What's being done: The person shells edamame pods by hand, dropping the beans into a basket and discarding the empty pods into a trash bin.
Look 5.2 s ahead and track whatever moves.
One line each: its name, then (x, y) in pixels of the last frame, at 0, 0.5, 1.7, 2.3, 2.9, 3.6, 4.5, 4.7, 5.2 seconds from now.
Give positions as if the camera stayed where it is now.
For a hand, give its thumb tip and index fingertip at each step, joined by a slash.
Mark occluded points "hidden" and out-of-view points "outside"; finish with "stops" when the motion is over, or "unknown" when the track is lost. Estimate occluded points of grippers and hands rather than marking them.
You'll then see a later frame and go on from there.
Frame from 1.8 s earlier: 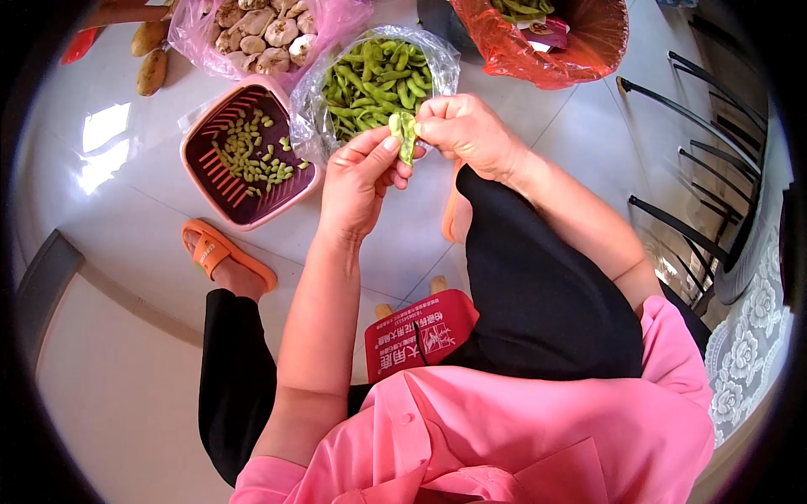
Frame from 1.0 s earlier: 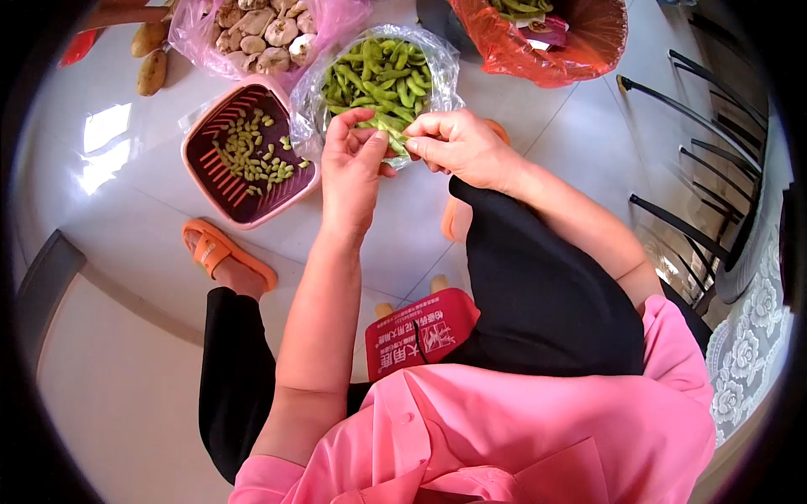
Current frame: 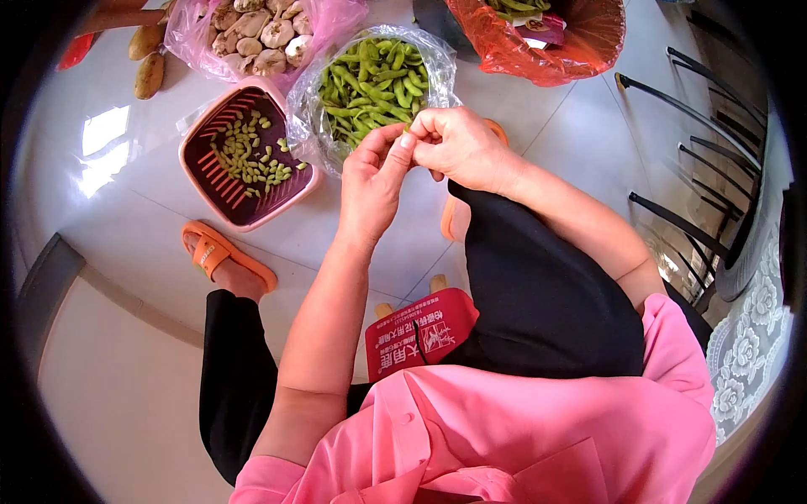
green edamame pod: (409, 131) (397, 157) (410, 129) hidden hidden hidden hidden hidden hidden
green edamame pod: hidden hidden hidden hidden (369, 45) (378, 122) (392, 134) (387, 129) (385, 138)
left hand: (399, 133)/(411, 131) (378, 140)/(397, 141) (371, 133)/(384, 137) (214, 146)/(243, 147) (333, 123)/(372, 135) (376, 141)/(365, 126) (387, 135)/(393, 134) (373, 131)/(384, 125) (371, 133)/(379, 130)
right hand: (409, 148)/(413, 153) (400, 159)/(405, 164) (431, 136)/(424, 142) (542, 33)/(531, 1) (359, 52)/(373, 44) (386, 123)/(390, 123) (398, 140)/(408, 140) (402, 117)/(404, 131) (391, 140)/(391, 139)

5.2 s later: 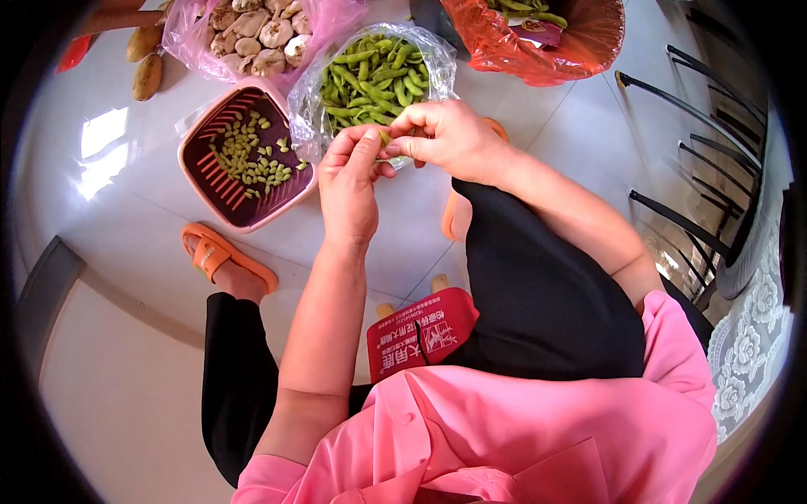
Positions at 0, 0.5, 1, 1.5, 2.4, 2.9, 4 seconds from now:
green edamame pod: (386, 139) (397, 139) (398, 143) (405, 141) (403, 147) (413, 146) hidden
left hand: (372, 133)/(380, 130) (383, 140)/(388, 134) (381, 140)/(382, 137) (400, 148)/(392, 145) (400, 148)/(411, 140) (411, 152)/(420, 146) (216, 146)/(243, 158)
right hand: (393, 140)/(392, 139) (408, 141)/(409, 139) (411, 145)/(412, 156) (415, 150)/(410, 148) (408, 148)/(418, 149) (420, 153)/(428, 153) (388, 103)/(383, 96)

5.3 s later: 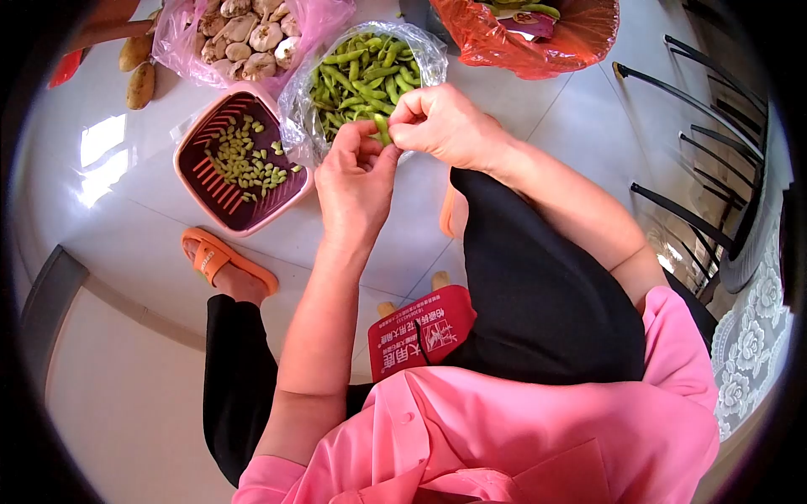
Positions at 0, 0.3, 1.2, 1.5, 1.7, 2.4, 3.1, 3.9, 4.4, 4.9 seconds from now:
green edamame pod: (382, 129) (385, 133) (382, 127) (385, 134) (388, 129) (382, 135) (394, 154) hidden hidden hidden
green edamame pod: hidden hidden hidden hidden hidden hidden hidden hidden (368, 107) (384, 125)
left hand: (395, 146)/(379, 130) (395, 149)/(383, 138) (378, 138)/(376, 132) (369, 140)/(377, 131) (382, 139)/(388, 133) (386, 136)/(395, 140) (376, 153)/(390, 156) (257, 148)/(278, 136) (371, 143)/(368, 111) (391, 147)/(376, 136)
right hand: (393, 133)/(395, 135) (395, 141)/(400, 143) (385, 139)/(388, 140) (391, 140)/(393, 141) (396, 142)/(404, 134) (396, 154)/(408, 140) (414, 159)/(431, 153) (370, 97)/(380, 91) (384, 139)/(393, 119) (391, 128)/(396, 131)

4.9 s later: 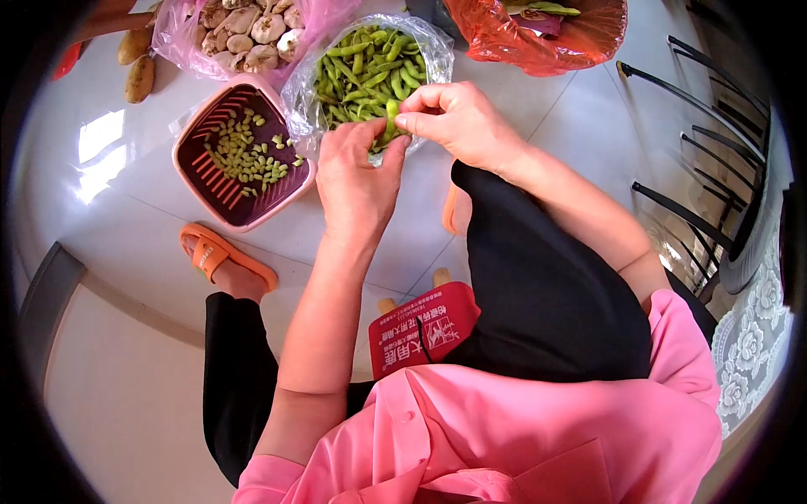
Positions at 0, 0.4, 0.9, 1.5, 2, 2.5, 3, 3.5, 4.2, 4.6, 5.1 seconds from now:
green edamame pod: (391, 118) (394, 132) (400, 131) (382, 123) (386, 125) (387, 130) (392, 134) (393, 134) (391, 128) (397, 127) (414, 144)
left hand: (397, 141)/(383, 130) (405, 149)/(390, 153) (398, 143)/(405, 143) (381, 132)/(390, 129) (382, 132)/(392, 121) (384, 135)/(380, 111) (374, 133)/(394, 108) (385, 136)/(397, 106) (366, 124)/(383, 100) (374, 125)/(385, 106) (408, 145)/(408, 132)
right hand: (398, 122)/(403, 125) (407, 139)/(412, 141) (408, 134)/(418, 138) (399, 136)/(406, 136) (398, 128)/(395, 130) (396, 138)/(400, 140) (400, 149)/(396, 139) (402, 143)/(406, 137) (398, 137)/(406, 132) (407, 129)/(401, 135) (432, 140)/(428, 148)

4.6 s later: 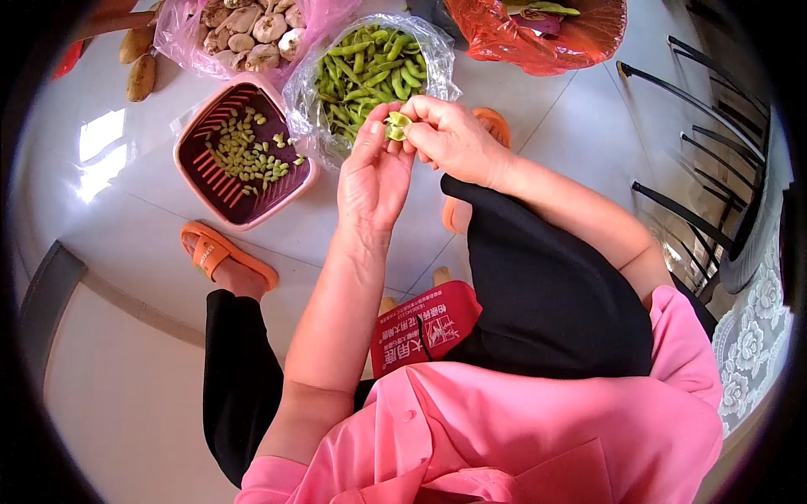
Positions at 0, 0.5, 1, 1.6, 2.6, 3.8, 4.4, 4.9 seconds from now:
green edamame pod: (397, 126) (415, 143) (412, 134) (420, 111) hidden hidden hidden hidden
green edamame pod: hidden hidden hidden hidden (396, 94) (394, 129) (410, 143) (397, 127)
left hand: (375, 124)/(385, 105) (408, 144)/(409, 131) (394, 131)/(395, 123) (376, 123)/(392, 114) (369, 131)/(376, 97) (396, 145)/(381, 115) (406, 145)/(408, 127) (383, 127)/(377, 120)
right hand: (407, 128)/(401, 134) (432, 139)/(428, 147) (416, 139)/(426, 142) (437, 119)/(435, 114) (413, 106)/(419, 94) (403, 134)/(405, 134) (413, 130)/(422, 136) (389, 146)/(403, 153)

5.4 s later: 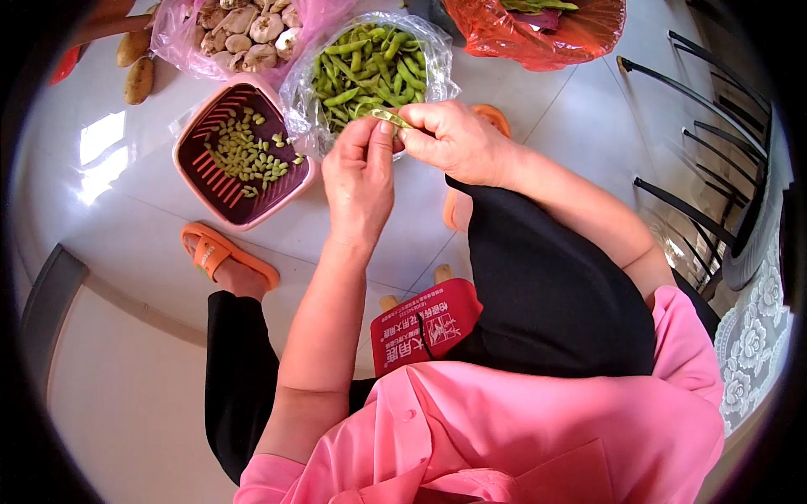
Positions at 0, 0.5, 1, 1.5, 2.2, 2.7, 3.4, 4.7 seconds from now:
green edamame pod: hidden hidden hidden (394, 108) (382, 112) (395, 128) (402, 130) (402, 132)
left hand: (387, 124)/(392, 116) (384, 132)/(399, 135) (344, 98)/(341, 90) (401, 118)/(384, 108) (376, 109)/(388, 102) (410, 133)/(395, 139) (413, 145)/(401, 156) (393, 123)/(393, 119)
right hand: (396, 135)/(408, 141) (401, 142)/(405, 159) (569, 6)/outside (410, 101)/(407, 99) (398, 112)/(401, 112) (405, 121)/(404, 123) (417, 133)/(422, 132) (415, 132)/(416, 139)

